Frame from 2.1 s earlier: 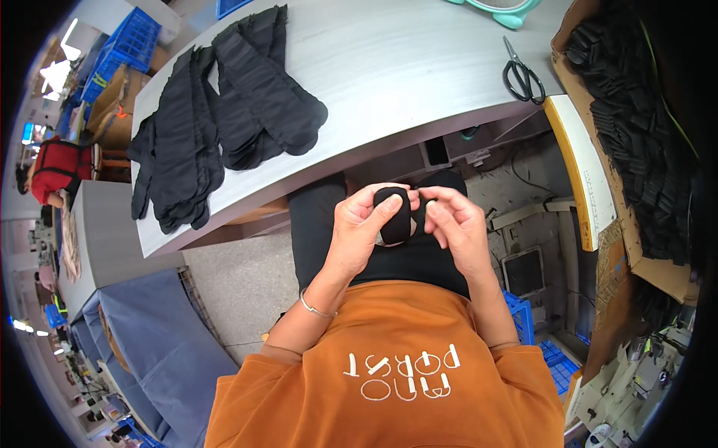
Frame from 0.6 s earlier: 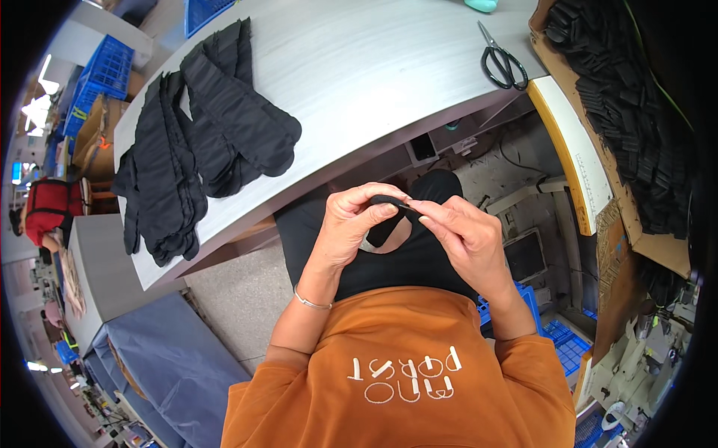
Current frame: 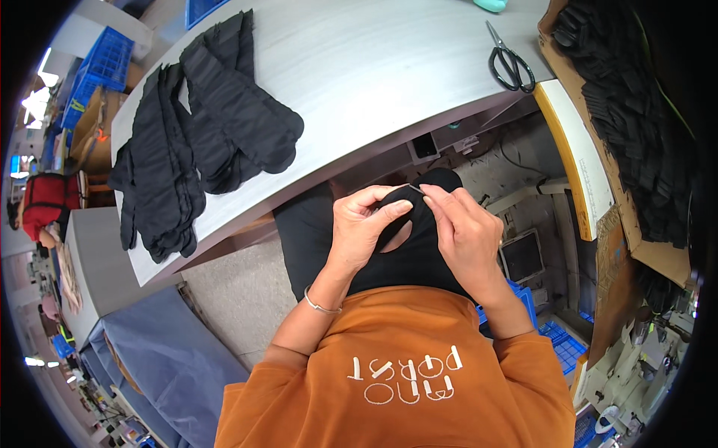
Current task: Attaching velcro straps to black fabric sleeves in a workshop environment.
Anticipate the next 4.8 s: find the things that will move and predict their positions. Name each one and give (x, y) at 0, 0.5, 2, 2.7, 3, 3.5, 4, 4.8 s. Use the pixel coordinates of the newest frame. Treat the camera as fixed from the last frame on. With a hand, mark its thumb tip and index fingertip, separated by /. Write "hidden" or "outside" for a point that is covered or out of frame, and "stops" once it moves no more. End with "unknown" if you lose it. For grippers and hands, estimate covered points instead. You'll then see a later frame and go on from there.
wooden-handled awl: (426, 195) (413, 175) (428, 219) (436, 225) (441, 214) (454, 186) (465, 159) (482, 187)
padded black fabric strap: (395, 215) (392, 170) (372, 125) (367, 122) (369, 119) (369, 112) (427, 106) (447, 213)
left hand: (403, 202)/(405, 191) (385, 108)/(390, 97) (371, 142)/(346, 121) (398, 189)/(395, 191) (400, 187)/(398, 189) (400, 185)/(397, 183) (428, 249)/(434, 256) (381, 103)/(430, 87)
right hand: (432, 205)/(429, 192) (382, 176)/(382, 181) (400, 212)/(401, 233) (410, 220)/(419, 209) (416, 212)/(423, 208) (442, 191)/(443, 188) (439, 162)/(439, 167) (478, 295)/(470, 289)

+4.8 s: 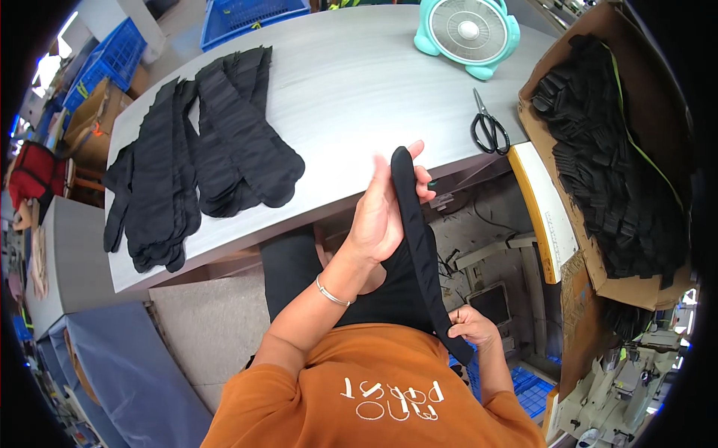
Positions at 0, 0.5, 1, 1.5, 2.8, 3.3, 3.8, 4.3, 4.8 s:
wooden-handled awl: (457, 235) (469, 255) (442, 232) (452, 280) (430, 130) (427, 114) stops
padded black fabric strap: (423, 258) (432, 233) (420, 237) (428, 246) hidden hidden hidden hidden hidden
stiff grey insert strip: hidden hidden hidden hidden hidden hidden hidden (447, 177) (383, 184)
black fabric sleeve: hidden hidden hidden hidden (324, 150) (320, 147) (309, 125) (312, 118) (312, 118)
black fabric sleeve: hidden hidden hidden hidden (321, 151) (318, 148) (307, 126) stops
left hand: (380, 158)/(419, 148) (418, 205)/(414, 188) (412, 220)/(415, 201) (426, 212)/(418, 194) (318, 172)/(313, 158) (343, 126)/(332, 94) (340, 151)/(328, 120) (394, 178)/(392, 167) (385, 206)/(386, 203)
right hand: (448, 334)/(440, 329) (469, 254)/(470, 236) (440, 239)/(444, 221) (431, 274)/(441, 252) (410, 120)/(413, 116) (483, 142)/(485, 128) (616, 196)/(621, 190) (433, 266)/(436, 264) (432, 296)/(434, 294)

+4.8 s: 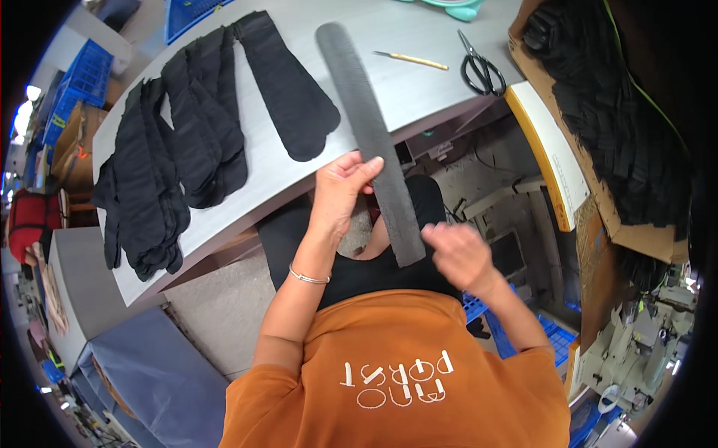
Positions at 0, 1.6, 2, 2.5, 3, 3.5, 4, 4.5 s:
stiff grey insert strip: (374, 140) (440, 155) (442, 157) (441, 149) (446, 151) (400, 155) (365, 175) (358, 173)
black fabric sleeve: (287, 85) (284, 77) (287, 63) (293, 72) (294, 81) (302, 87) (295, 87) (291, 88)
left hand: (379, 163)/(380, 160) (299, 152)/(296, 143) (277, 125)/(276, 121) (307, 137)/(311, 135) (344, 160)/(338, 157) (329, 150)/(333, 142) (332, 161)/(339, 151) (337, 169)/(342, 156)
right hand: (442, 255)/(445, 254) (369, 130)/(372, 103) (369, 131)/(374, 104) (379, 128)/(379, 103) (394, 140)/(392, 115) (394, 162)/(386, 138) (351, 171)/(355, 137) (349, 166)/(360, 143)

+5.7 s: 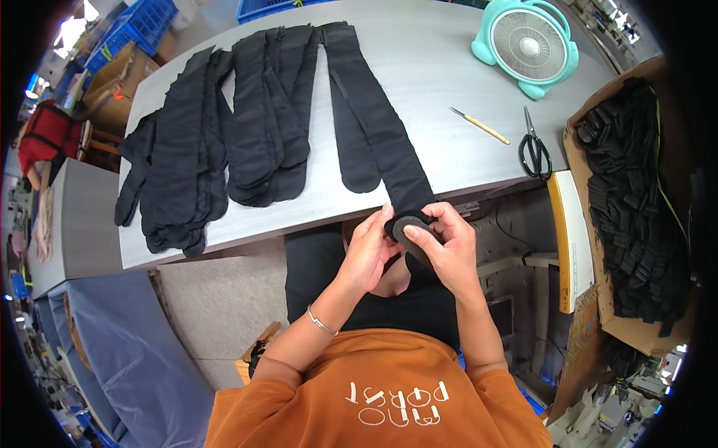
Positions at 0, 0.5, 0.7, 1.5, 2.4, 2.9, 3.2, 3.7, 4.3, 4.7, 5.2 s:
stiff grey insert strip: (413, 235) (412, 263) (411, 257) (383, 214) (479, 208) (447, 224) (477, 230) (498, 272) (497, 278) (435, 247) (444, 235)
black fabric sleeve: (381, 125) (398, 165) (396, 144) (379, 96) (369, 97) (386, 146) (391, 154) (415, 142) stops
black fabric sleeve: (350, 129) (350, 129) (350, 129) (350, 129) (370, 101) (399, 122) (404, 111) (419, 122) (419, 122) (419, 122) (397, 104)
black fabric sleeve: hidden hidden hidden hidden (372, 104) (421, 141) (431, 134) stops
left hand: (383, 206)/(399, 215) (388, 113)/(387, 111) (382, 65)/(380, 62) (351, 59)/(326, 50) (337, 28)/(299, 16) (418, 82)/(388, 52) (419, 78)/(378, 47) (437, 232)/(435, 209) (403, 262)/(401, 253) (419, 236)/(419, 223) (383, 170)/(381, 167)
right hand: (410, 229)/(419, 219) (406, 260)/(414, 246) (406, 253)/(412, 239) (374, 193)/(391, 154) (418, 179)/(418, 168) (459, 170)/(458, 163) (489, 194)/(494, 190) (473, 216)/(484, 202) (418, 244)/(430, 235) (435, 254)/(440, 242) (448, 231)/(446, 224)

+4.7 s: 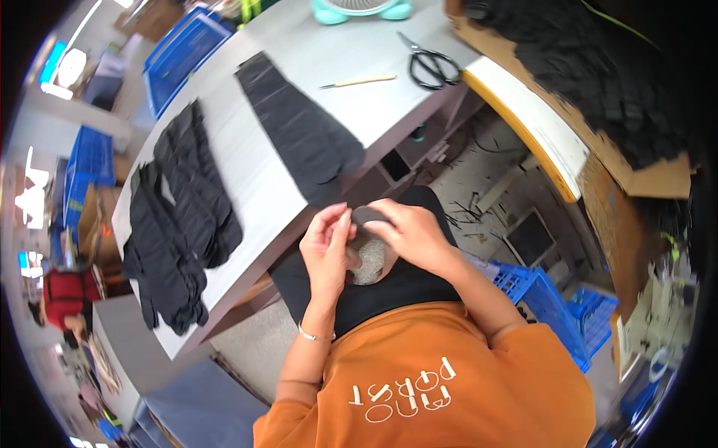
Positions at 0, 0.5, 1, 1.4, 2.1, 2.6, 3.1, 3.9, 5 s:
stiff grey insert strip: (370, 218) (370, 203) (343, 193) (348, 200) (357, 177) (349, 192) (340, 196) (341, 210) (356, 224)
black fabric sleeve: (287, 146) (287, 146) (287, 146) (287, 146) (260, 155) (235, 183) (233, 189) stops
black fabric sleeve: (295, 123) (267, 124) (277, 125) (290, 131) (297, 125) (274, 156) (264, 152) (264, 153) (272, 161)
left hand: (345, 219)/(341, 207) (291, 182)/(288, 181) (303, 182)/(301, 170) (325, 203)/(328, 190) (292, 134)/(279, 117) (262, 152)/(242, 137) (315, 197)/(319, 186) (315, 205)/(319, 193) (329, 220)/(333, 219)
right hand: (372, 224)/(373, 211) (370, 198)/(369, 192) (337, 190)/(336, 155) (340, 199)/(338, 172) (351, 168)/(356, 155) (344, 187)/(347, 176) (331, 188)/(334, 173) (327, 195)/(328, 184) (346, 216)/(358, 196)

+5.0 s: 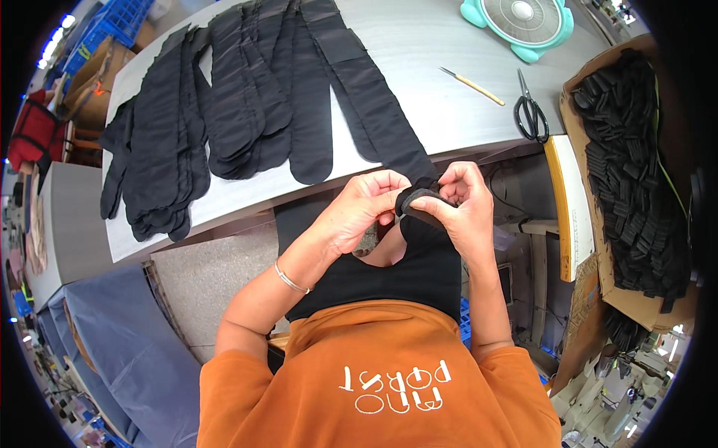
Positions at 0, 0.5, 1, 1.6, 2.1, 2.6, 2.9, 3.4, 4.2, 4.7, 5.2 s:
stiff grey insert strip: (424, 211) (425, 221) (423, 220) (419, 220) (410, 221) (415, 225) (427, 226) (425, 222) (437, 235) (442, 239) hidden
black fabric sleeve: (375, 101) (373, 103) (372, 102) (374, 107) (373, 110) (374, 112) (377, 114) (377, 113) (389, 132) (392, 131) (398, 111)
left hand: (409, 194)/(409, 194) (413, 201)/(412, 205) (410, 202)/(407, 205) (404, 199)/(402, 199) (397, 202)/(396, 204) (407, 196)/(402, 193) (416, 203)/(412, 200) (417, 203)/(410, 200) (441, 200)/(451, 201) (444, 198)/(458, 209) (451, 165)/(467, 180)
right hand: (420, 198)/(440, 187) (414, 209)/(419, 203) (412, 210)/(417, 204) (408, 208)/(417, 207) (403, 212)/(413, 211) (416, 204)/(421, 191) (427, 209)/(431, 200) (430, 202)/(436, 196) (446, 211)/(469, 204) (444, 211)/(453, 198) (453, 186)/(470, 164)

